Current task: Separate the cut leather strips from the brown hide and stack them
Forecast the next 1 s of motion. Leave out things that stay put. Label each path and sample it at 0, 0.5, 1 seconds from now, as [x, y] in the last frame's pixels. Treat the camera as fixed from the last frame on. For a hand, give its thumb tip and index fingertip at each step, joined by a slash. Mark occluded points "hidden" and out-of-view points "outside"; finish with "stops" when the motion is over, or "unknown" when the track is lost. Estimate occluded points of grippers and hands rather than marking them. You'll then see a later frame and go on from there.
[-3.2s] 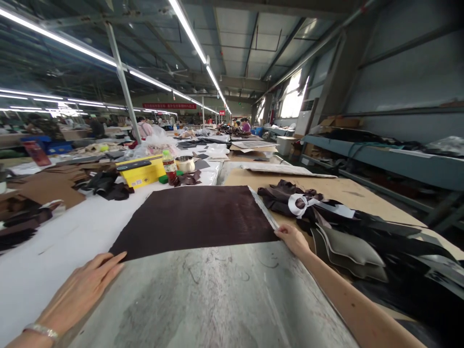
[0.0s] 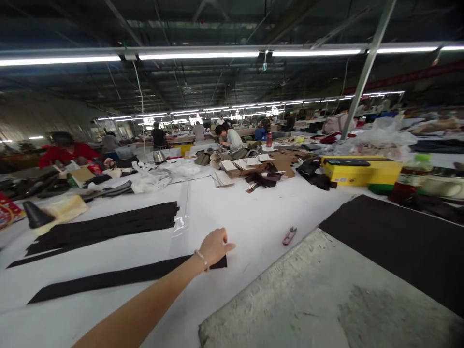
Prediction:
dark brown leather strip: [130, 275] [124, 273] [154, 283]
left hand: [235, 245]/[230, 243] [211, 252]/[210, 260] [244, 297]/[241, 300]

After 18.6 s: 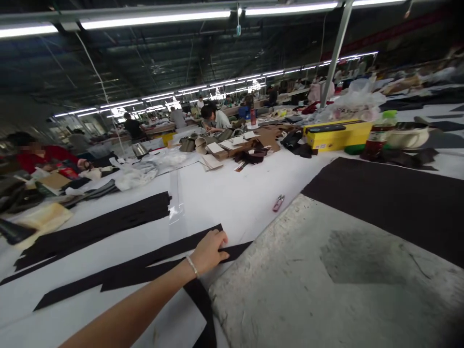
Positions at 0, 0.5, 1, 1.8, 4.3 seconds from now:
dark brown leather strip: [203, 307] [208, 315] [200, 312] [178, 317] [152, 223]
left hand: [227, 256]/[228, 246] [200, 314]/[214, 290] [185, 295]/[199, 298] [168, 322]/[159, 326] unknown

